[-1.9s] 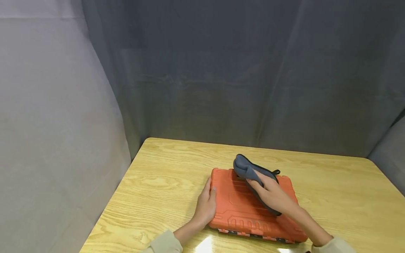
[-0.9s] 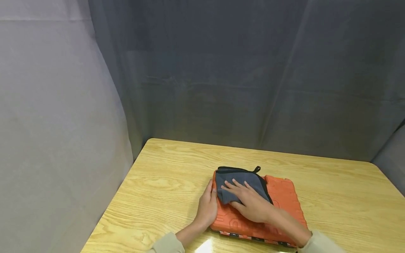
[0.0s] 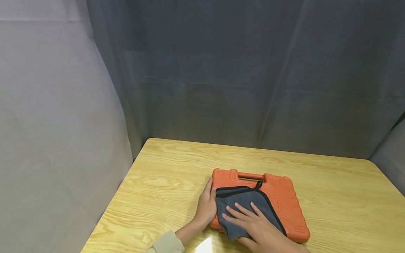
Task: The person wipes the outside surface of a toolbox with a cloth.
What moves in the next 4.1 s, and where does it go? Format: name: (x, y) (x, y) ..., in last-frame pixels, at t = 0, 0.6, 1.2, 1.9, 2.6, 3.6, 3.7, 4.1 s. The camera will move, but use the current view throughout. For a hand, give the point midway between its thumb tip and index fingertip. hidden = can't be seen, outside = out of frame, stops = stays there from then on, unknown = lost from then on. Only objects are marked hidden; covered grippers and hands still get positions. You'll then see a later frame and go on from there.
dark gray cloth with pink lining: (247, 212) (250, 208) (259, 189) (271, 187) (275, 204) (279, 206) (285, 207) (300, 187)
right hand: (232, 224) (239, 215) (248, 194) (259, 189) (262, 211) (282, 198) (285, 192) (302, 166)

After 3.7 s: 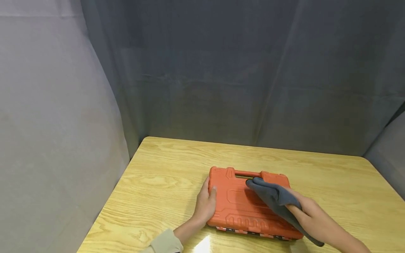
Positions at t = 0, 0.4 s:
dark gray cloth with pink lining: (280, 204) (295, 185)
right hand: (280, 190) (297, 164)

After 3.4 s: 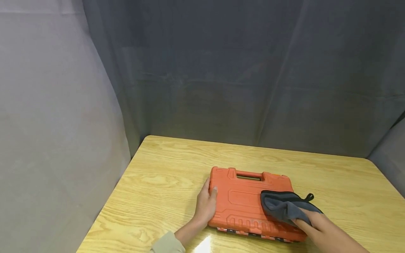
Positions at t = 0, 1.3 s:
dark gray cloth with pink lining: (289, 207) (266, 164)
right hand: (292, 214) (267, 148)

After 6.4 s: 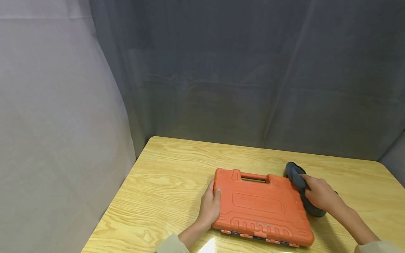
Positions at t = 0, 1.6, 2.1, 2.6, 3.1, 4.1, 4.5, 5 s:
dark gray cloth with pink lining: hidden (316, 213) (319, 222) (316, 223) (284, 218) (248, 225) (249, 225) (253, 225)

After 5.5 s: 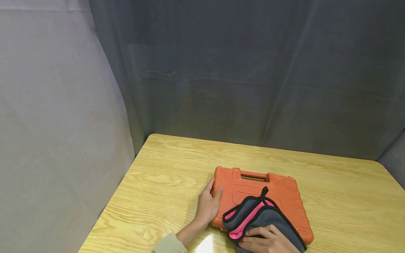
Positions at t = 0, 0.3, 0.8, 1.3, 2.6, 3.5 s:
dark gray cloth with pink lining: (262, 225) (266, 225) (273, 226) (282, 227) (310, 230) hidden
right hand: (246, 249) (251, 248) (257, 249) (266, 249) (301, 248) unknown

